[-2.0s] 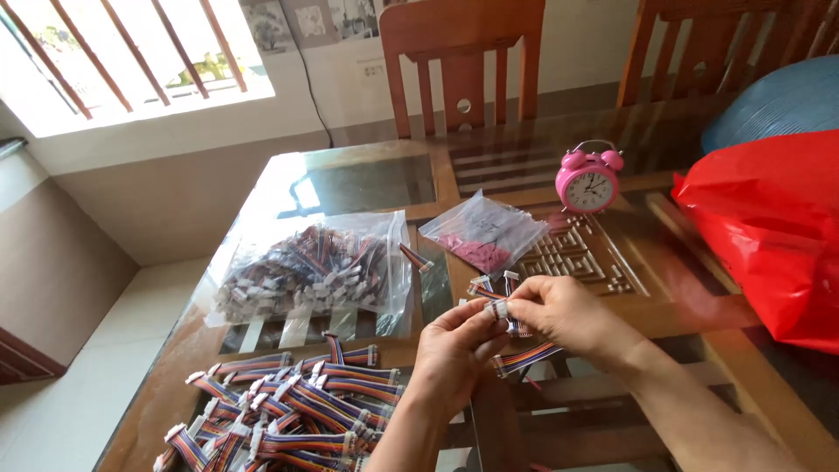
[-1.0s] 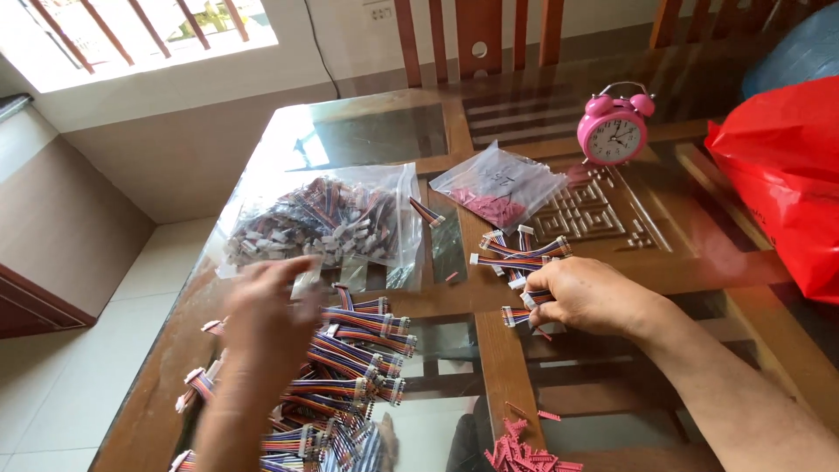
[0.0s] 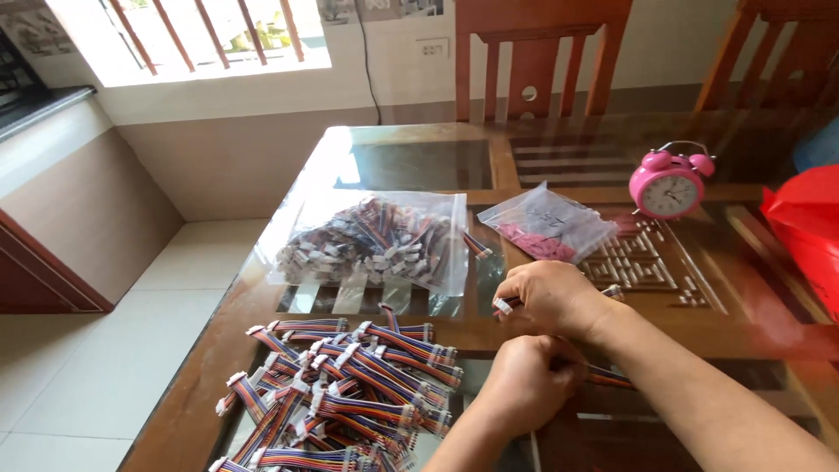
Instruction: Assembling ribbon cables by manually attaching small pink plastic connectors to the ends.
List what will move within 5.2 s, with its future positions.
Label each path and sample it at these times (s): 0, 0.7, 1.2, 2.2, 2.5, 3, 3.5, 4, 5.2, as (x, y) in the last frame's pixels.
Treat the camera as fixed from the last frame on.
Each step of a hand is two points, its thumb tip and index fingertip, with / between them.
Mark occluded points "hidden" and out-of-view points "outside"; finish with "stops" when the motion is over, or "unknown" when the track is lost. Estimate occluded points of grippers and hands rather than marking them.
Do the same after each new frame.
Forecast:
multicolored ribbon cable with white plugs: (511, 303) (585, 260) (616, 299) (586, 305) (602, 311) (631, 323) (637, 324) (618, 318) (621, 327)
multicolored ribbon cable with white plugs: (596, 375) (584, 329) (565, 306) (576, 299) (572, 310) (578, 310) (580, 308) (575, 313) (578, 316)
left hand: (577, 371)/(586, 369) (561, 326)/(564, 334) (540, 316)/(540, 310) (570, 303)/(573, 295) (561, 306)/(563, 305) (564, 317)/(563, 308) (563, 316)/(562, 308) (565, 318)/(560, 304) (579, 327)/(559, 309)
right hand: (501, 318)/(513, 318) (558, 269)/(555, 273) (584, 312)/(576, 305) (601, 330)/(577, 322) (600, 371)/(566, 318) (600, 302)/(587, 302) (602, 303)/(590, 297) (586, 328)/(582, 266) (585, 341)/(588, 266)

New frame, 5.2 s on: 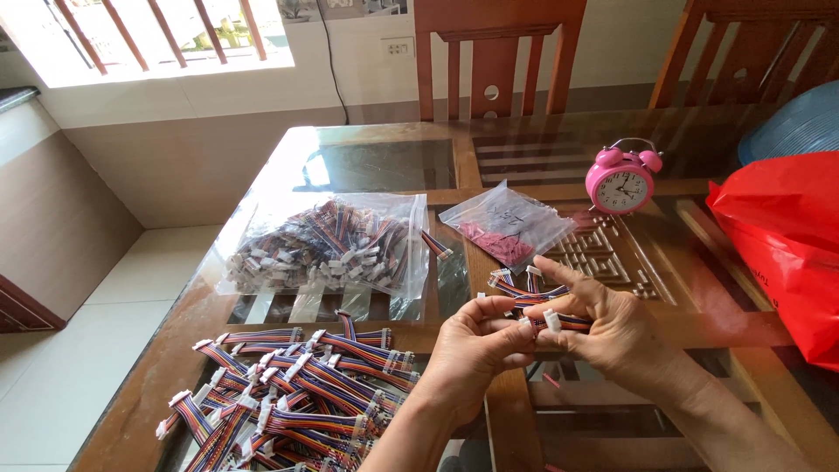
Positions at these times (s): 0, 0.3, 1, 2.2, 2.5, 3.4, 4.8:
multicolored ribbon cable with white plugs: (570, 323) (566, 323) (564, 325) (564, 326) (575, 310) (543, 319) (579, 277)
multicolored ribbon cable with white plugs: (527, 315) (526, 321) (528, 325) (528, 325) (537, 307) (524, 317) (526, 283)
left hand: (529, 326)/(513, 308) (525, 327)/(511, 310) (524, 326)/(514, 310) (525, 329)/(512, 313) (511, 320)/(504, 307) (523, 315)/(525, 310) (490, 300)/(492, 293)
right hand: (537, 339)/(539, 263) (532, 336)/(532, 267) (535, 339)/(525, 275) (531, 339)/(517, 278) (548, 335)/(550, 276) (539, 314)/(534, 313) (580, 279)/(565, 265)

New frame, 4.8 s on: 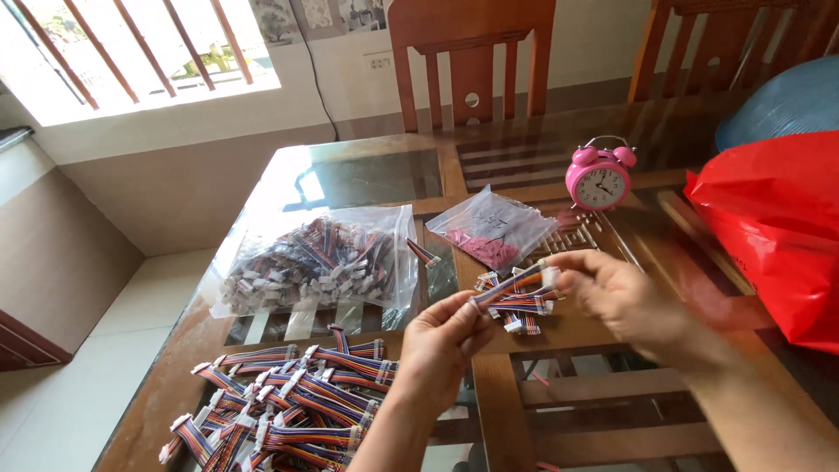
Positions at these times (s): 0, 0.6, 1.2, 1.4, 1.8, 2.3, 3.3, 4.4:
multicolored ribbon cable with white plugs: (557, 277) (548, 312) (557, 297) (576, 282) (599, 262) (563, 361) (570, 315) (554, 315)
multicolored ribbon cable with white plugs: (509, 286) (346, 355) (361, 357) stops
multicolored ribbon cable with white plugs: (516, 305) (502, 305) (510, 299) (516, 287) (529, 283) (507, 280) (517, 302) (521, 311)
left hand: (474, 305)/(476, 298) (300, 352)/(315, 347) (464, 311)/(466, 276) (482, 289)/(474, 266) (488, 297)/(492, 286) (471, 297)/(472, 292) (495, 301)/(498, 299) (516, 311)/(521, 305)
right hand: (558, 279)/(544, 266) (532, 326)/(528, 300) (552, 305)/(546, 293) (556, 284)/(552, 288) (570, 266)/(557, 263) (552, 388)/(565, 390) (544, 307)/(533, 296) (536, 327)/(529, 261)

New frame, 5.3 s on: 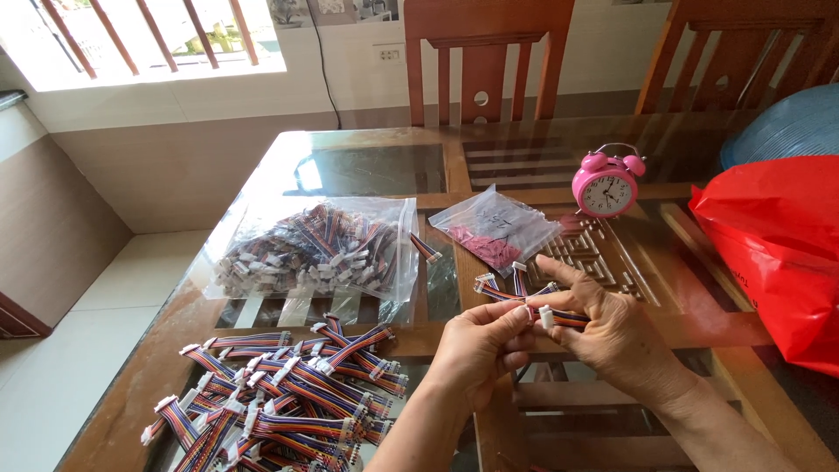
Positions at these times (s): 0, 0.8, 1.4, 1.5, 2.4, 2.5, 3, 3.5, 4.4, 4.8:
multicolored ribbon cable with white plugs: (565, 319) (560, 318) (568, 316) (568, 317) (552, 328) (551, 328) (546, 328) (565, 317) stops
right hand: (546, 329)/(543, 260) (540, 326)/(528, 269) (542, 326)/(538, 267) (544, 327)/(536, 267) (540, 334)/(527, 285) (532, 339)/(523, 284) (544, 334)/(522, 280) (541, 322)/(526, 300) (534, 328)/(525, 282) (532, 329)/(527, 311)

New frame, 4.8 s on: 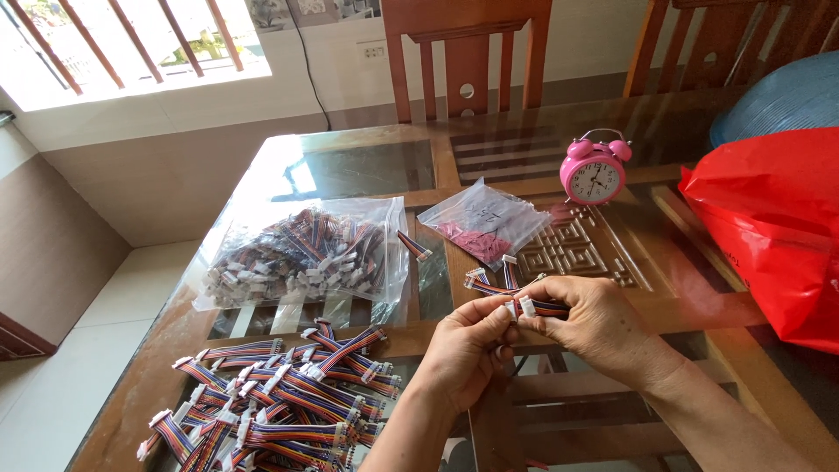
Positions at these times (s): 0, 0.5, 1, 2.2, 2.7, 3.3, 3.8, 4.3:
multicolored ribbon cable with white plugs: (545, 308) (548, 314) (541, 315) (540, 308) (539, 311) (537, 309) (544, 299) (613, 237)
multicolored ribbon cable with white plugs: (514, 309) (517, 314) (512, 313) (516, 308) (517, 309) (513, 311) (509, 309) (520, 281)
left hand: (509, 310)/(512, 303) (513, 313)/(521, 304) (510, 310)/(514, 306) (507, 306)/(510, 302) (508, 306)/(511, 301) (509, 307)/(515, 304) (505, 307)/(508, 303) (475, 293)/(477, 286)
right hand: (520, 322)/(514, 304) (521, 325)/(512, 308) (522, 327)/(506, 307) (535, 310)/(532, 314) (541, 309)/(570, 338) (525, 311)/(547, 333) (519, 312)/(538, 329) (584, 252)/(594, 258)

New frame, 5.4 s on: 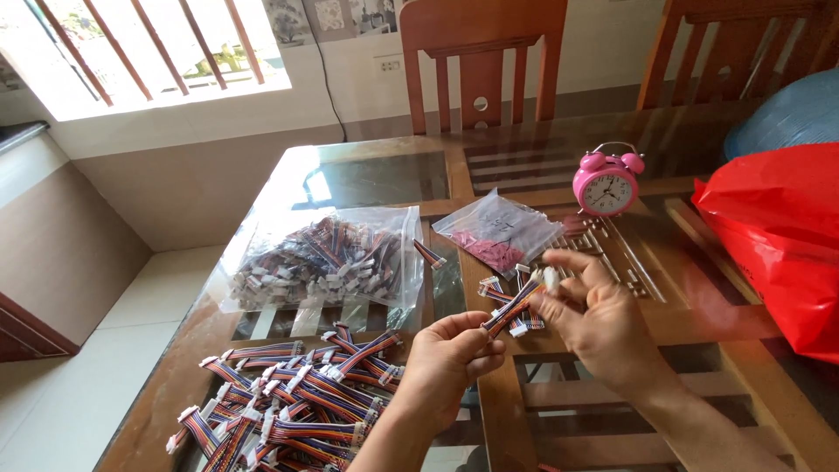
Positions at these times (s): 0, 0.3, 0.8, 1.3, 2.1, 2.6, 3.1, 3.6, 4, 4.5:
multicolored ribbon cable with white plugs: (561, 288) (539, 328) (597, 271) (567, 285) (603, 293) (598, 311) (560, 442) (558, 461) (587, 324) (563, 323)
multicolored ribbon cable with white plugs: (514, 307) (501, 325) (429, 311) (337, 341) (331, 384) stops
multicolored ribbon cable with white plugs: (537, 301) (537, 301) (537, 301) (537, 301) (548, 315) (556, 332) (522, 326) (525, 335) (519, 334) (510, 329)
left hand: (488, 330)/(485, 321) (487, 331)/(495, 320) (401, 314)/(410, 299) (311, 343)/(318, 325) (496, 311)/(489, 297) (511, 321)/(514, 317) (492, 321)/(490, 313) (498, 324)/(498, 320) (504, 326)/(504, 322) (500, 323)/(499, 315)
right hand: (535, 302)/(541, 262) (520, 339)/(509, 312) (570, 279)/(569, 259) (554, 291)/(558, 274) (581, 304)/(574, 299) (586, 321)/(584, 328) outside/(573, 462) (555, 468)/(556, 453) (553, 339)/(541, 325) (530, 341)/(521, 320)

